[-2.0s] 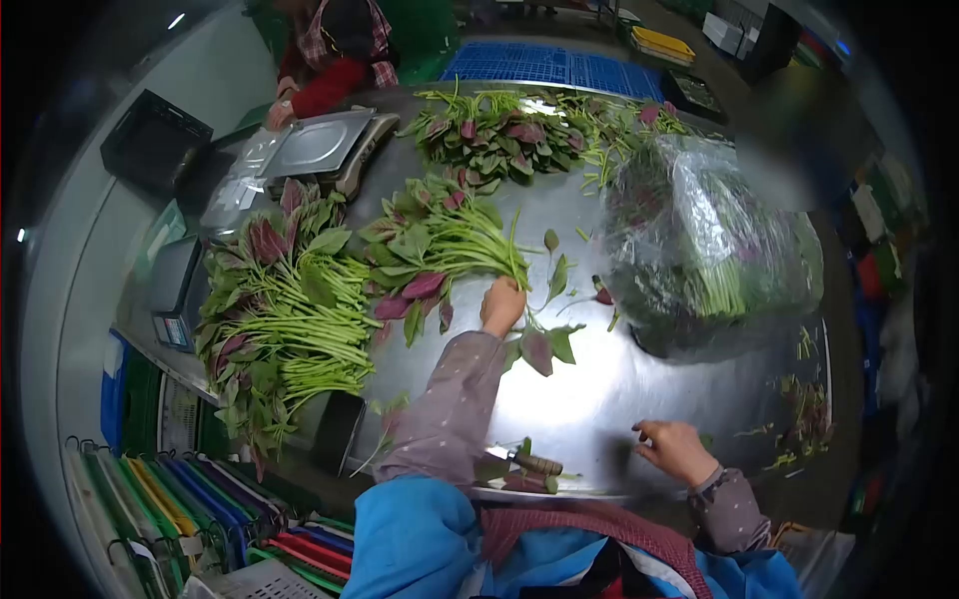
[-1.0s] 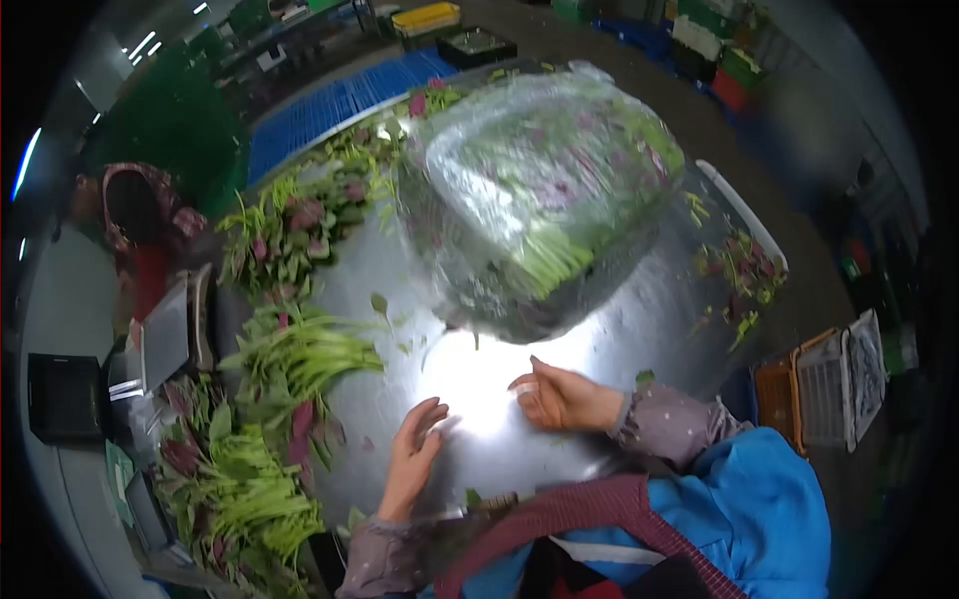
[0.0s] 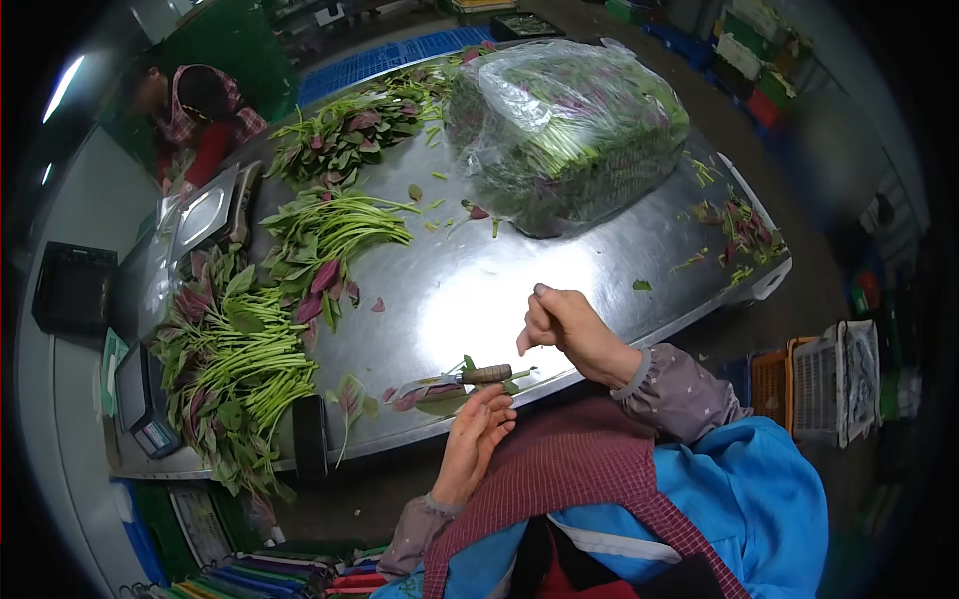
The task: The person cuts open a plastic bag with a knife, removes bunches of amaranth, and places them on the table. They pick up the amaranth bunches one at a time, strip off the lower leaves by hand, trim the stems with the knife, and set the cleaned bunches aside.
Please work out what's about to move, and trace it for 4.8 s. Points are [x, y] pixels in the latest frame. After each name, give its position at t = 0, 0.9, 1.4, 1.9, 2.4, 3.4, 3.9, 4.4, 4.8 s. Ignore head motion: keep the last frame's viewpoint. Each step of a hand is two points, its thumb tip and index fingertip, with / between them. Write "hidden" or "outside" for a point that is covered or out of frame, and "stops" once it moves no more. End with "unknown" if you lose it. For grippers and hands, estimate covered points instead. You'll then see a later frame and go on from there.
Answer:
wooden-handled knife: [468, 377] [498, 361] [678, 250] [708, 167] [653, 106] [651, 96] [705, 91] [740, 89] [661, 55]
clear plastic bag around amaranth: [566, 135] [566, 135] [566, 135] [573, 127] [579, 119] [584, 116] [573, 105] [621, 85] [574, 106]
left hand: [484, 404]/[498, 388] [384, 400]/[383, 388] [577, 151]/[563, 139] [533, 102]/[524, 94] [549, 71]/[534, 63] [524, 55]/[513, 47] outside [577, 21]/[583, 8] [459, 38]/[443, 21]
right hand: [541, 283]/[544, 326] [534, 360]/[520, 351] [695, 278]/[684, 271] [724, 182]/[718, 177] [673, 120]/[668, 108] [658, 102]/[657, 94] [624, 60]/[625, 61] [745, 101]/[748, 105] [666, 61]/[670, 55]

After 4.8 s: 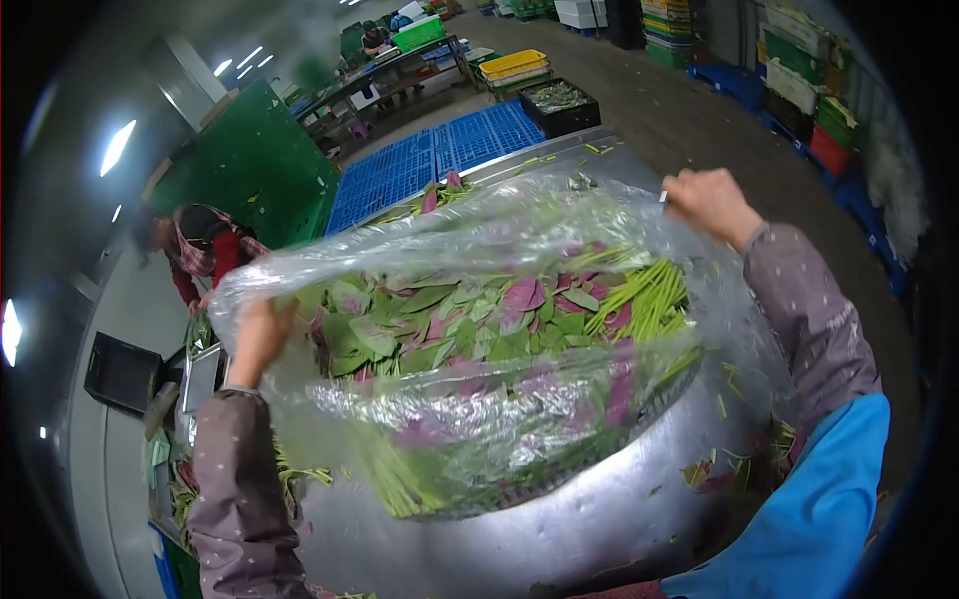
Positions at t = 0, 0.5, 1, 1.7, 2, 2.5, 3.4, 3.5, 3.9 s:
wooden-handled knife: [664, 198] hidden hidden [659, 325] [719, 408] [632, 483] [698, 446] [711, 444] [691, 518]
clear plastic bag around amaranth: [494, 344] [503, 348] [533, 470] [523, 427] [530, 486] [532, 504] [556, 466] [560, 485] [577, 475]
left hand: [288, 305]/[269, 278] [310, 244]/[295, 237] [364, 387]/[356, 373] [360, 510]/[338, 473] [342, 527]/[337, 522] [402, 508]/[397, 490] [357, 437]/[372, 422] [355, 446]/[363, 431] [358, 526]/[355, 514]
right hand: [675, 208]/[680, 193] [572, 190]/[573, 177] [663, 234]/[666, 232] [661, 348]/[661, 324] [712, 435]/[722, 420] [652, 488]/[658, 479] [701, 473]/[708, 459] [720, 474]/[721, 461] [689, 536]/[702, 514]

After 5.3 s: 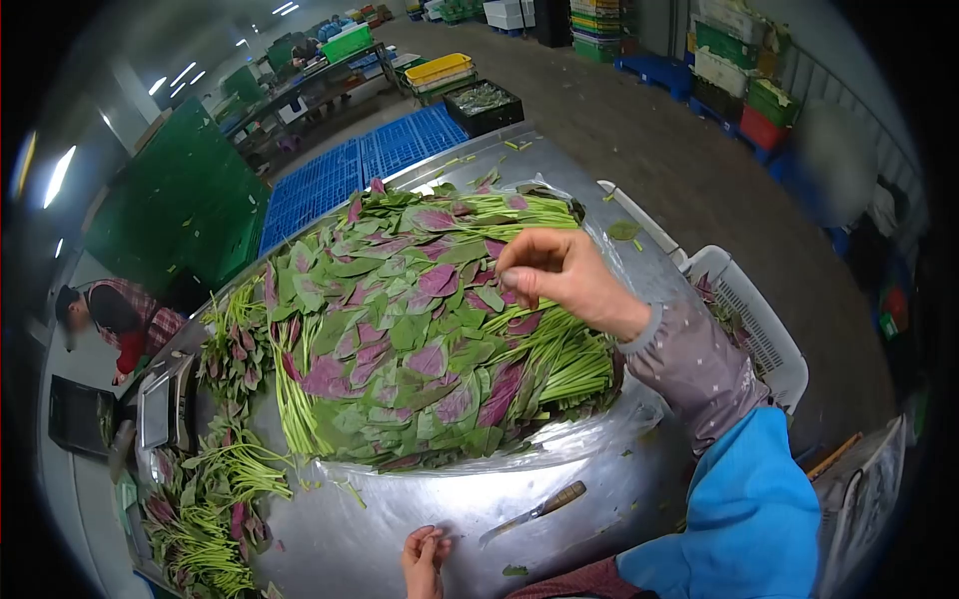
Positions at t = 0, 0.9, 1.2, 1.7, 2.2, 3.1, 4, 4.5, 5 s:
large amaranth bunch: hidden hidden hidden hidden hidden [505, 338] [495, 340] [501, 322] [466, 370]
left hand: [430, 537]/[431, 528] [442, 541]/[445, 534] [441, 541]/[446, 535] [450, 541]/[452, 533] [449, 546]/[451, 539] [465, 549]/[468, 541] [492, 542]/[493, 533] [591, 389]/[573, 336] [586, 401]/[573, 343]
right hand: [510, 276]/[505, 272] [545, 254]/[531, 285] [546, 230]/[539, 187] [549, 243]/[528, 203] [542, 213]/[536, 191] [599, 322]/[570, 280] [600, 321]/[577, 294] [620, 295]/[606, 266] [609, 360]/[599, 334]

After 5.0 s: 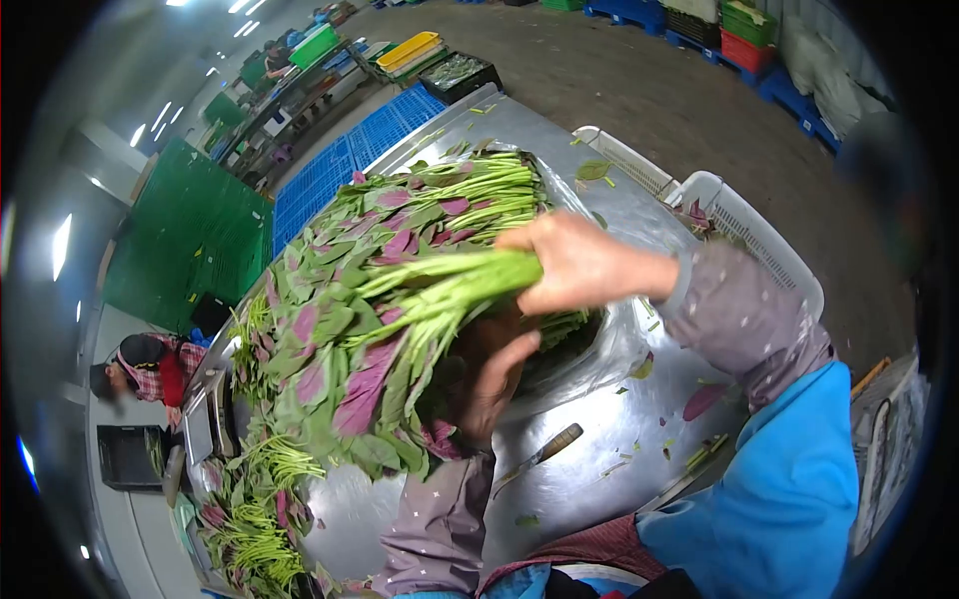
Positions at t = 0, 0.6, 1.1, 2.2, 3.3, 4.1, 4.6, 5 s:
wooden-handled knife: [538, 457] [538, 457] [538, 457] [535, 457] [580, 397] [595, 398] stops
large amaranth bunch: [405, 322] [451, 409] [344, 559] [388, 541] [432, 532] [463, 518] [442, 533] [464, 543]
left hand: [531, 337]/[516, 284] [502, 407]/[513, 376] [448, 557]/[434, 532] [426, 538]/[406, 515] [443, 521]/[437, 502] [448, 560]/[452, 521] [466, 583]/[441, 540] [483, 585]/[488, 566]
right hand: [529, 293]/[517, 270] [537, 450]/[548, 395] [451, 561]/[419, 525] [534, 475]/[521, 460] [592, 444]/[589, 410] [455, 546]/[449, 510] [455, 586]/[460, 517] [472, 564]/[480, 544]

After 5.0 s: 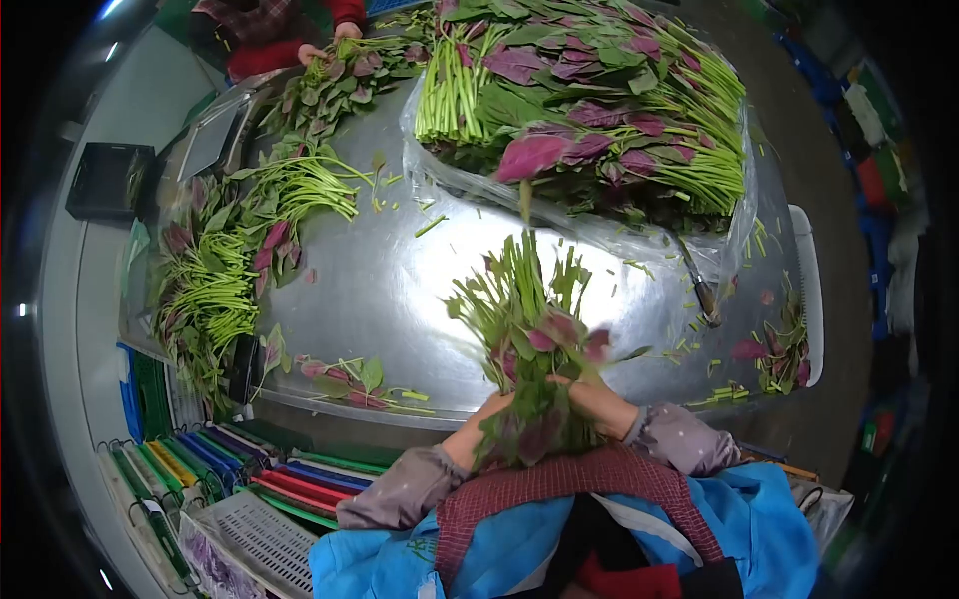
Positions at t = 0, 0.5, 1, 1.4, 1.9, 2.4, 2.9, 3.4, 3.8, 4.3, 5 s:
large amaranth bunch: [532, 352] [528, 355] [539, 340] [506, 283] [507, 385] [517, 403] [512, 404] [521, 405] [528, 407] [526, 408] [501, 400]
left hand: [545, 411]/[551, 391] [529, 404]/[537, 399] [540, 395]/[550, 385] [483, 350]/[487, 320] [473, 461]/[479, 412] [479, 474]/[487, 425] [492, 475]/[499, 417] [514, 481]/[518, 420] [523, 483]/[525, 410] [513, 480]/[520, 417] [483, 474]/[488, 415]
right hand: [546, 378]/[545, 361] [541, 382]/[540, 375] [558, 379]/[552, 350] [496, 360]/[492, 340] [587, 359]/[562, 343] [676, 272]/[686, 238] [653, 293]/[649, 275] [665, 271]/[673, 237] [659, 260]/[653, 258] [622, 304]/[623, 292] [569, 413]/[558, 396]

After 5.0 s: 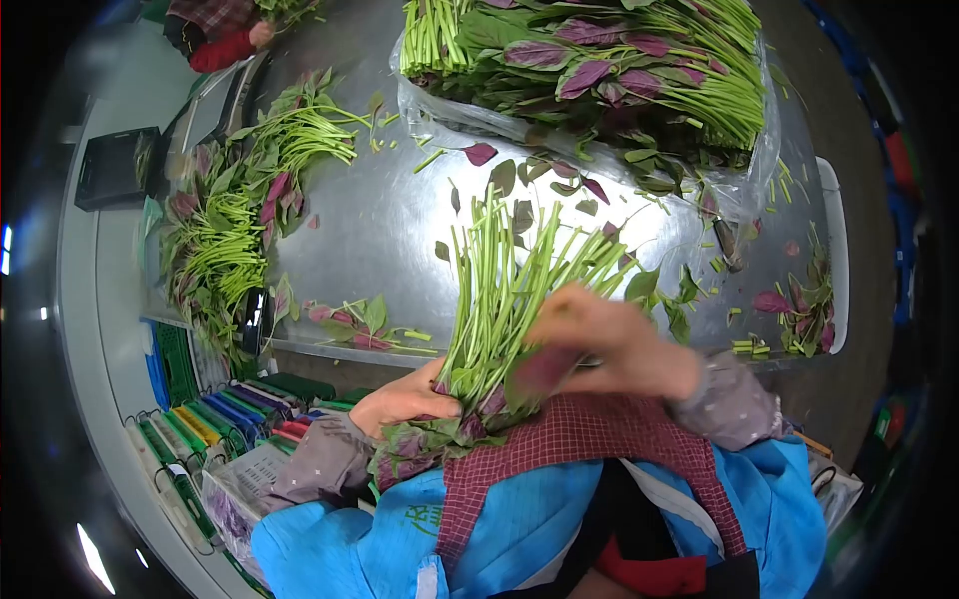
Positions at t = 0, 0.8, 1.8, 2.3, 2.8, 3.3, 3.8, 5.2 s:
large amaranth bunch: [491, 337] [505, 349] [545, 380] [552, 365] [508, 335] [521, 344] [565, 369] [565, 386]
left hand: [466, 416]/[481, 353] [438, 446]/[478, 365] [460, 448]/[522, 387] [462, 447]/[515, 394] [452, 433]/[481, 354] [458, 440]/[495, 367] [485, 439]/[526, 410] [491, 444]/[527, 414]
right hand: [555, 352]/[541, 331] [546, 354]/[534, 336] [704, 204]/[691, 206] [713, 229]/[691, 221] [644, 285]/[634, 277] [612, 270]/[597, 244] [639, 247]/[590, 246] [599, 369]/[570, 309]

